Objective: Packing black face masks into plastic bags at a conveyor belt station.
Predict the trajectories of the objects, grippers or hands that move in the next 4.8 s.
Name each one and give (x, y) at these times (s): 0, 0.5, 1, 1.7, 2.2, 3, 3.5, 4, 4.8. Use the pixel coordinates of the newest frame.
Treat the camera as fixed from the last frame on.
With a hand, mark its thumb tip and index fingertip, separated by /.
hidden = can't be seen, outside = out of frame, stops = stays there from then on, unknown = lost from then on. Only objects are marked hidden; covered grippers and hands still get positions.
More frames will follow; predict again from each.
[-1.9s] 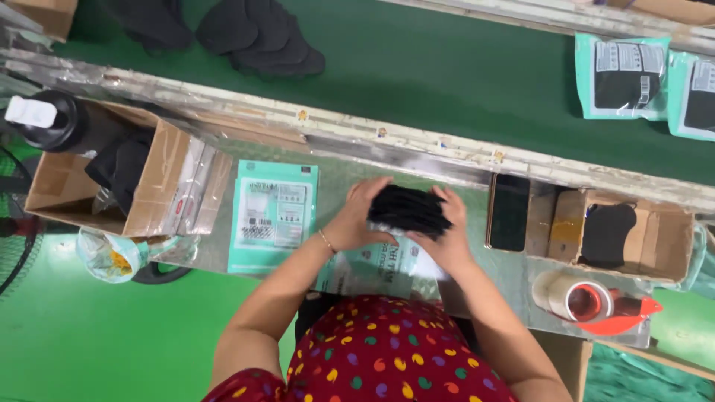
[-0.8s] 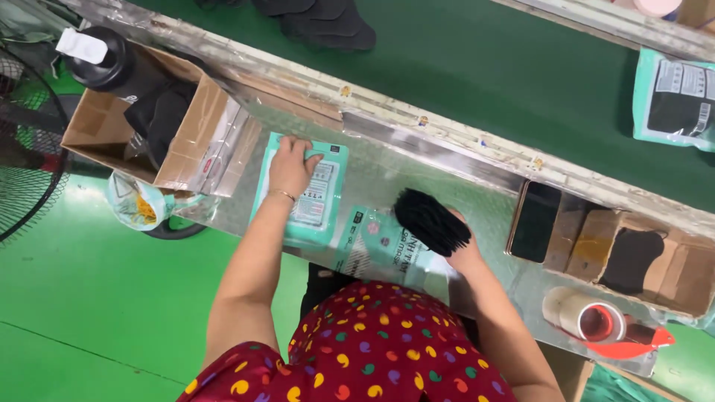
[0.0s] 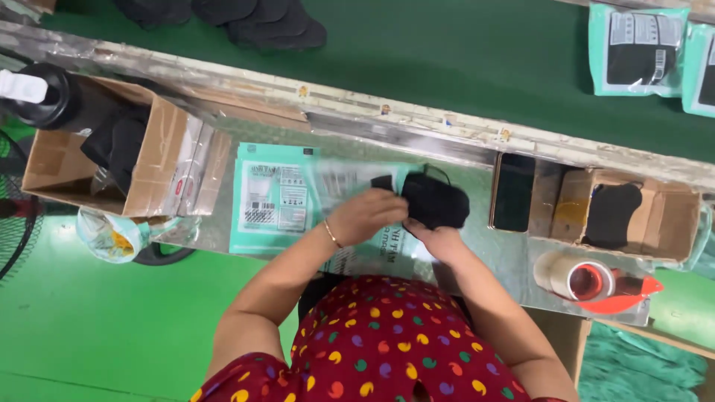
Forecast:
stack of black masks: (435, 201) (381, 239) (392, 240) (465, 153) (673, 112) stops
stack of black masks: (263, 22) (263, 22) (263, 22) (263, 22) (249, 10) (418, 204) (413, 206) (402, 230) (421, 199)
teal plastic mask bag: (355, 192) (370, 236) (393, 236) (473, 149) (657, 99) stops
teal plastic mask bag: (274, 199) (274, 199) (274, 199) (274, 199) (274, 199) (274, 199) (274, 199) (274, 199) (339, 173)
left hand: (388, 220)/(400, 216) (401, 202)/(399, 203) (404, 217)/(401, 211) (349, 135)/(343, 123) (266, 45)/(264, 28) (394, 233)/(396, 172) (394, 240)/(395, 168) (369, 209)/(384, 194) (368, 204)/(373, 192)
right hand: (408, 223)/(407, 204) (400, 246)/(401, 241) (409, 220)/(411, 210) (473, 192)/(464, 191) (449, 208)/(447, 204) (408, 238)/(410, 216) (407, 245)/(459, 185) (414, 226)/(412, 208) (411, 215)/(416, 200)

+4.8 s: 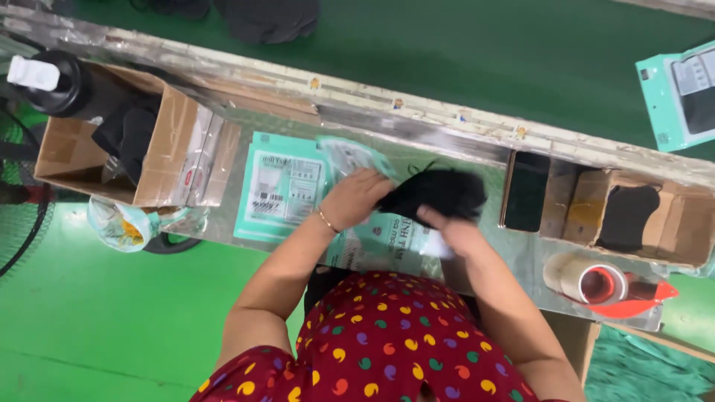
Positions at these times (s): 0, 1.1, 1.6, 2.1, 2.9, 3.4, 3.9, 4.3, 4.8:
stack of black masks: (436, 195) (383, 229) (393, 232) outside stops
stack of black masks: (268, 20) (268, 20) (268, 20) (268, 20) (455, 189) (429, 207) (424, 208) (422, 217) (443, 206)
teal plastic mask bag: (357, 168) (394, 228) (397, 227) outside stops
teal plastic mask bag: (281, 188) (281, 188) (281, 188) (281, 188) (281, 188) (281, 188) (287, 192) (305, 187) (363, 201)
left hand: (379, 198)/(385, 187) (408, 207)/(404, 197) (409, 208)/(401, 196) (321, 64)/(296, 27) (404, 200)/(430, 189) (401, 214)/(399, 156) (308, 161)/(301, 144) (314, 166)/(315, 157) (382, 227)/(393, 220)
right hand: (422, 211)/(428, 196) (422, 221)/(429, 197) (420, 220)/(427, 216) (468, 191)/(467, 183) (433, 197)/(439, 167) (414, 228)/(435, 185) (420, 224)/(426, 205) (432, 215)/(429, 200) (416, 214)/(421, 201)

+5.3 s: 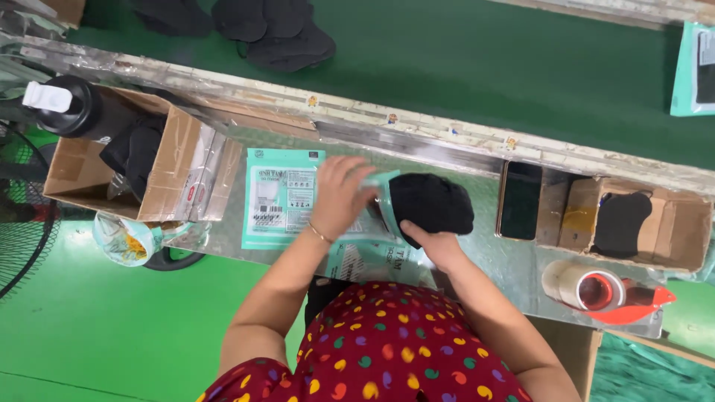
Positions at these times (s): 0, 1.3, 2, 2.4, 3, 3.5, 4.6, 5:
stack of black masks: (428, 204) (385, 237) (657, 57) stops
stack of black masks: (274, 33) (274, 33) (274, 26) (291, 26) (421, 188) (426, 212) (419, 221) (434, 197)
teal plastic mask bag: (363, 207) (388, 233) (644, 54) stops
teal plastic mask bag: (283, 199) (283, 199) (283, 199) (283, 199) (283, 199) (283, 199) (282, 201) (338, 202)
left hand: (379, 201)/(378, 176) (399, 218)/(394, 212) (312, 58)/(259, 13) (306, 56)/(320, 46) (388, 225)/(390, 182) (408, 255)/(411, 184) (305, 170)/(293, 169) (374, 228)/(382, 222)
right hand: (404, 226)/(408, 205) (408, 226)/(408, 218) (432, 218)/(436, 207) (427, 212)/(433, 197) (422, 219)/(429, 197) (412, 241)/(421, 209) (424, 224)/(430, 208) (414, 208)/(418, 196)

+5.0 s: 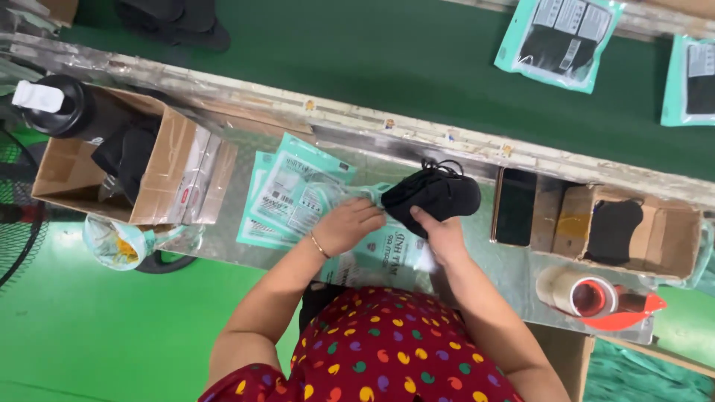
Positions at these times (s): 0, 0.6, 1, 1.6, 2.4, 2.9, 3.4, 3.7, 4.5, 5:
stack of black masks: (432, 198) (406, 216) (371, 240) (372, 253) (552, 55) stops
stack of black masks: (173, 22) (173, 22) (173, 22) (173, 22) (275, 30) (344, 66) (414, 213) (418, 221) (419, 212) (424, 207)
teal plastic mask bag: (341, 203) (362, 226) (374, 246) (378, 246) (549, 44) stops
teal plastic mask bag: (299, 182) (299, 182) (299, 182) (299, 182) (299, 182) (299, 182) (299, 182) (299, 182) (300, 190) (351, 182)
left hand: (372, 229)/(380, 223) (373, 198)/(373, 196) (388, 210)/(388, 210) (393, 226)/(393, 217) (316, 74)/(278, 21) (322, 89)/(335, 77) (392, 241)/(388, 176) (399, 242)/(399, 184) (324, 164)/(317, 151) (366, 200)/(376, 193)
right hand: (412, 209)/(415, 197) (396, 241)/(397, 220) (386, 248)/(387, 238) (397, 229)/(395, 220) (429, 213)/(434, 202) (424, 215)/(433, 192) (405, 245)/(444, 190) (406, 251)/(471, 202) (416, 230)/(415, 216) (410, 233)/(409, 213)

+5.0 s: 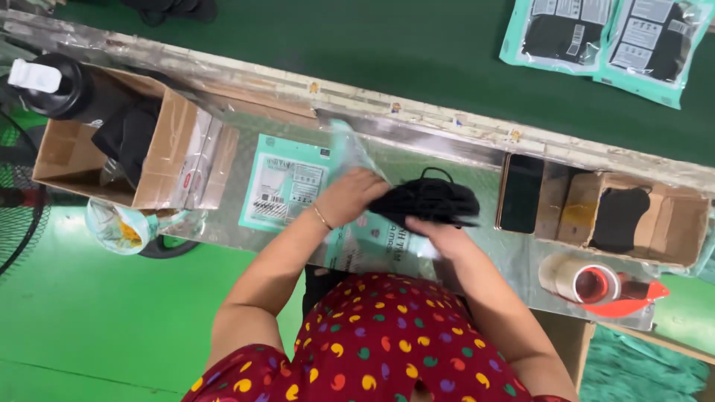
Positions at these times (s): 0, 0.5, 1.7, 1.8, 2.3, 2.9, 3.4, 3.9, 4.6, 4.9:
stack of black masks: (427, 202) (418, 212) (375, 249) (378, 250) (396, 202) (570, 62) stops
stack of black masks: (170, 10) (170, 10) (170, 10) (170, 10) (170, 10) (277, 14) (433, 216) (409, 212) (416, 207) (441, 191)
teal plastic mask bag: (355, 173) (366, 221) (383, 243) (383, 244) (407, 200) (569, 48) stops
teal plastic mask bag: (285, 184) (285, 184) (285, 184) (285, 184) (285, 184) (285, 184) (285, 184) (285, 184) (290, 192) (349, 176)
left hand: (368, 195)/(379, 188) (384, 192)/(383, 179) (403, 225)/(394, 218) (405, 226)/(398, 222) (370, 170)/(365, 162) (287, 47)/(280, 23) (397, 230)/(404, 182) (388, 215)/(395, 170) (317, 173)/(307, 167) (370, 216)/(379, 208)
right hand: (412, 230)/(411, 210) (403, 234)/(404, 212) (404, 234)/(404, 211) (405, 228)/(403, 222) (430, 219)/(432, 215) (424, 217)/(427, 208) (426, 222)/(434, 195) (409, 226)/(416, 197) (413, 224)/(417, 208) (425, 208)/(424, 202)

